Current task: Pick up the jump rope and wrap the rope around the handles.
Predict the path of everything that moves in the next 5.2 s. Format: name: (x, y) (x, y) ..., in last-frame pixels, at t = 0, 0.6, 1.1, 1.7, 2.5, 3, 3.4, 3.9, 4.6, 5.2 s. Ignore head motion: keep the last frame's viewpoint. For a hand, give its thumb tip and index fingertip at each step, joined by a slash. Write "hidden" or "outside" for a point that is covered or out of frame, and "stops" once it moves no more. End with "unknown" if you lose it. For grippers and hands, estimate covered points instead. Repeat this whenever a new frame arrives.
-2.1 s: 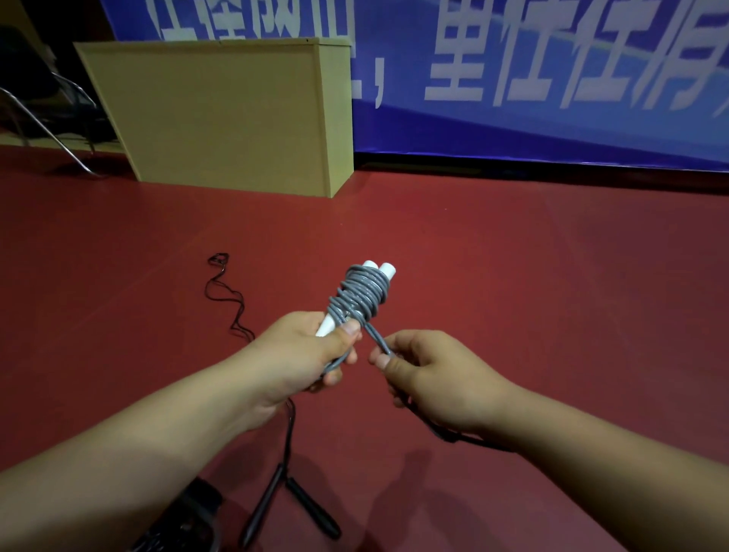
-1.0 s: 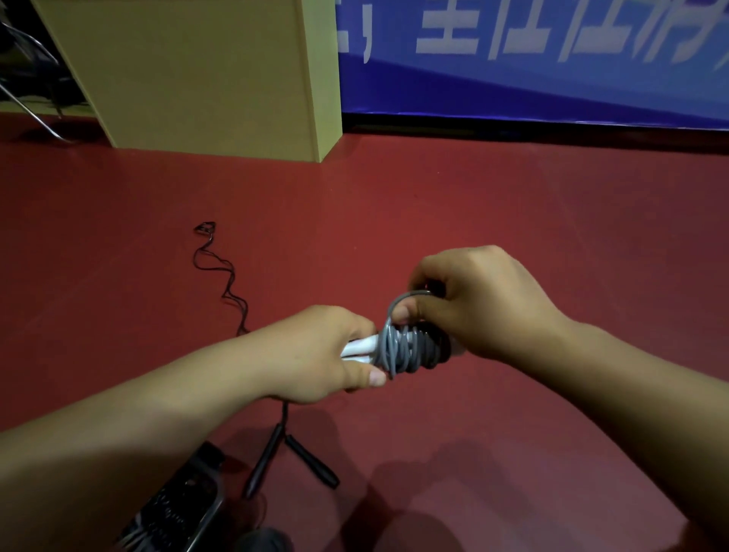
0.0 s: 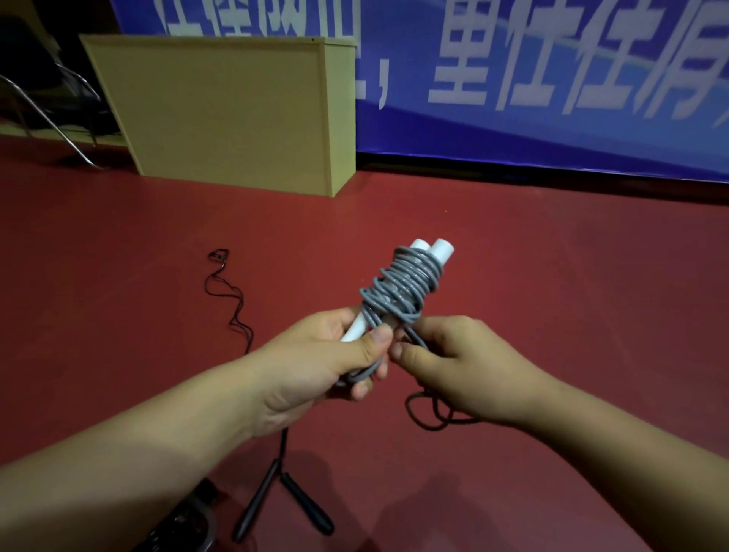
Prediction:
gray jump rope with white handles: (401, 287) (341, 290) (353, 298) (375, 347) (456, 425) (420, 305) (406, 299) (352, 263) (358, 294) (360, 355)
left hand: (395, 334)/(392, 341) (348, 309)/(336, 339) (344, 323)/(322, 346) (355, 365)/(336, 363) (410, 442)/(392, 446) (406, 337)/(399, 349) (387, 328)/(388, 348) (344, 287)/(346, 307) (347, 313)/(330, 345) (351, 366)/(321, 392)
right hand: (391, 344)/(404, 360) (388, 379)/(369, 364) (406, 389)/(400, 392) (378, 368)/(405, 384) (411, 371)/(423, 359) (389, 348)/(391, 365) (388, 352)/(391, 372) (385, 328)/(396, 337) (362, 393)/(381, 399) (388, 369)/(403, 378)

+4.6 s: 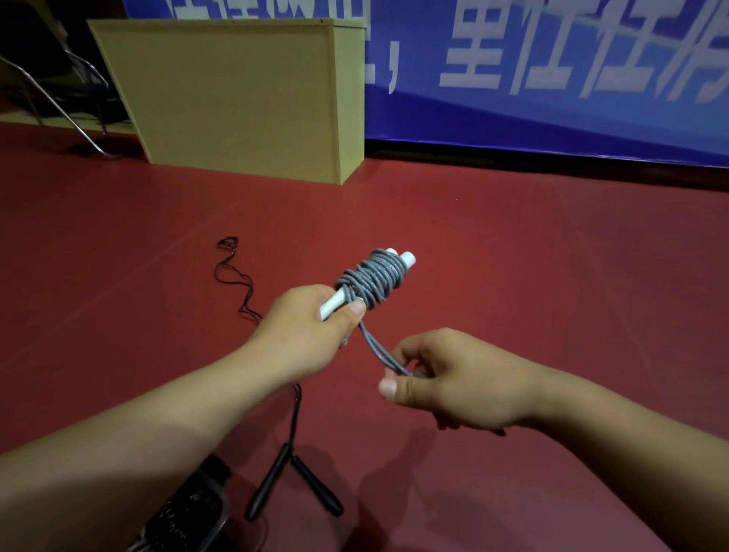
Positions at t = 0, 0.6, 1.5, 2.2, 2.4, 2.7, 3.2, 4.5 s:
gray jump rope with white handles: (371, 280) (372, 341) (439, 390) (429, 319) (403, 310) (366, 336) (355, 339) (388, 352)
left hand: (359, 299)/(343, 331) (364, 352)/(334, 377) (399, 397)/(375, 389) (400, 316)/(391, 331) (426, 292)/(444, 308) (368, 270)/(410, 313) (366, 259)/(394, 324) (389, 306)/(412, 333)
right hand: (375, 378)/(394, 385) (401, 356)/(415, 364) (408, 329)/(434, 355) (433, 262)/(442, 307) (409, 272)/(417, 307) (383, 304)/(384, 326) (383, 315)/(381, 332) (415, 315)/(415, 326)

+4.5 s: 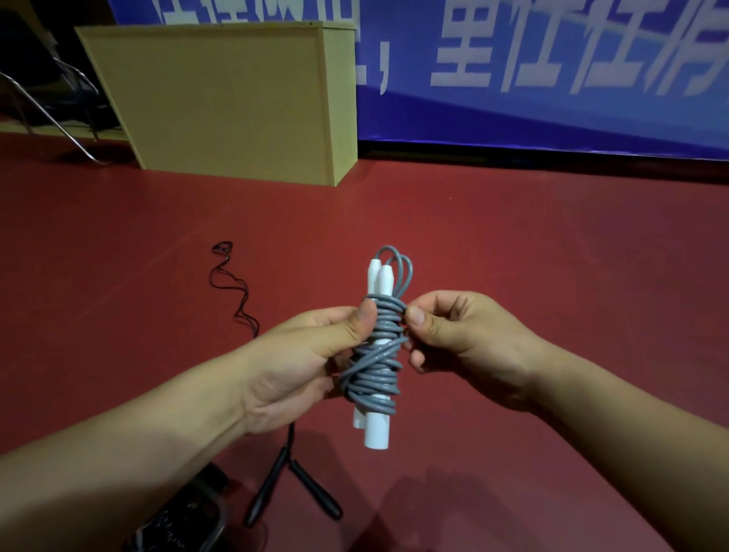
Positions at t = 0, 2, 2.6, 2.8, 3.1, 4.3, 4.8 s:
gray jump rope with white handles: (377, 355) (347, 381) (346, 387) (347, 381) (342, 375) (244, 364) (103, 551)
left hand: (376, 309)/(402, 334) (403, 325)/(394, 366) (397, 322)/(399, 361) (381, 313)/(390, 349) (383, 305)/(387, 346) (291, 286)/(268, 337) (101, 464)/(130, 495)
right hand: (403, 317)/(404, 328) (395, 294)/(395, 288) (394, 292)/(416, 314) (395, 288)/(420, 310) (395, 273)/(410, 312) (314, 250)/(310, 282) (110, 452)/(94, 457)

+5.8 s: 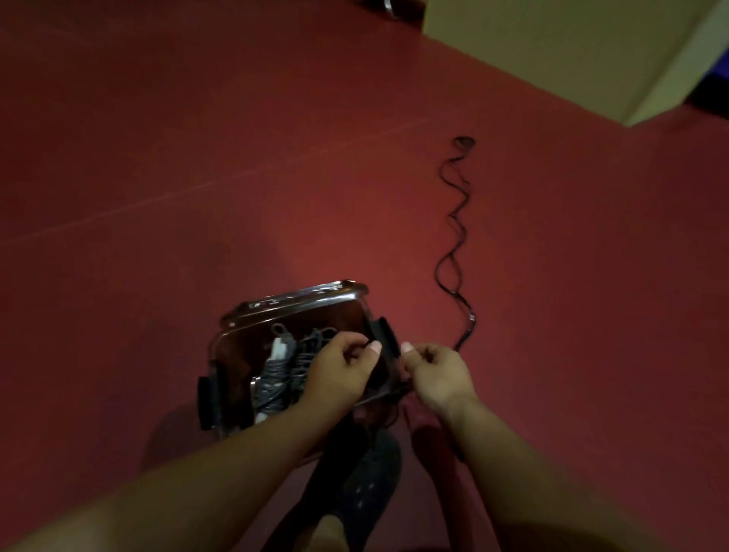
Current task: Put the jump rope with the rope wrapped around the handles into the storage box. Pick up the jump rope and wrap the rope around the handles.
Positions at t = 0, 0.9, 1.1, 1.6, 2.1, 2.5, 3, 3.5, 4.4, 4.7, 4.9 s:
black jump rope: (465, 336) (464, 402) (475, 421) (634, 430) outside outside outside outside outside outside outside
left hand: (377, 347)/(370, 344) (468, 422)/(458, 406) (471, 427)/(478, 420) (652, 430)/(655, 391) outside outside outside outside outside outside outside
right hand: (403, 344)/(403, 364) (497, 408)/(459, 426) (521, 417)/(478, 422) outside/(706, 384) outside unknown

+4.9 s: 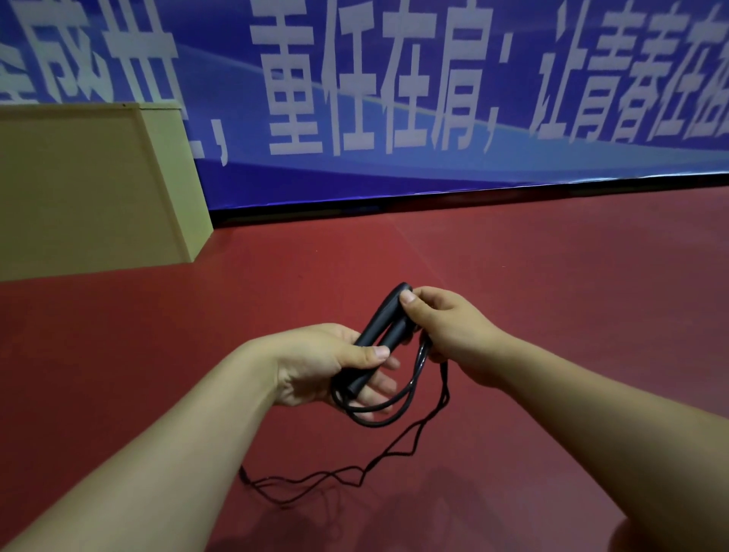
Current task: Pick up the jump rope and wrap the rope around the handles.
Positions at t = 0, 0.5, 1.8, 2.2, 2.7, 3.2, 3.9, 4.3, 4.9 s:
black jump rope: (375, 339) (362, 346) (373, 371) (362, 307) (318, 320) (318, 316) (387, 376) (386, 302) (315, 296)
left hand: (394, 356)/(396, 372) (366, 367)/(375, 372) (367, 391)/(383, 414) (375, 329)/(382, 340) (329, 339)/(321, 354) (323, 332)/(309, 330) (374, 398)/(366, 398) (382, 324)/(396, 330) (322, 304)/(325, 315)
right hand: (402, 289)/(397, 315) (408, 289)/(406, 321) (407, 293)/(421, 306) (390, 329)/(412, 347) (367, 345)/(364, 358) (343, 333)/(355, 365) (378, 337)/(380, 327) (383, 320)/(384, 344) (379, 336)/(392, 353)

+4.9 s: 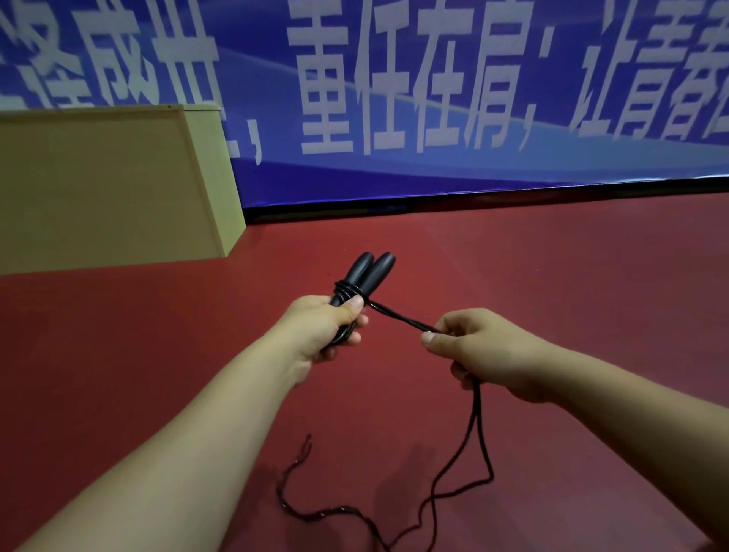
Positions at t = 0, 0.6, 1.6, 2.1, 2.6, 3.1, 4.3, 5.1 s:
black jump rope: (354, 291) (369, 322) (438, 341) (380, 290) (362, 310) (411, 351) (402, 285) (360, 311)
left hand: (361, 300)/(363, 311) (370, 339)/(361, 345) (438, 361)/(434, 367) (390, 293)/(394, 313) (365, 325)/(354, 339) (402, 373)/(378, 369) (403, 303)/(397, 316) (360, 324)/(348, 340)
right hand: (418, 334)/(431, 351) (406, 328)/(412, 347) (442, 347)/(439, 341) (434, 329)/(434, 357) (424, 326)/(439, 355) (437, 302)/(435, 325) (438, 298)/(430, 320) (428, 335)/(444, 347)

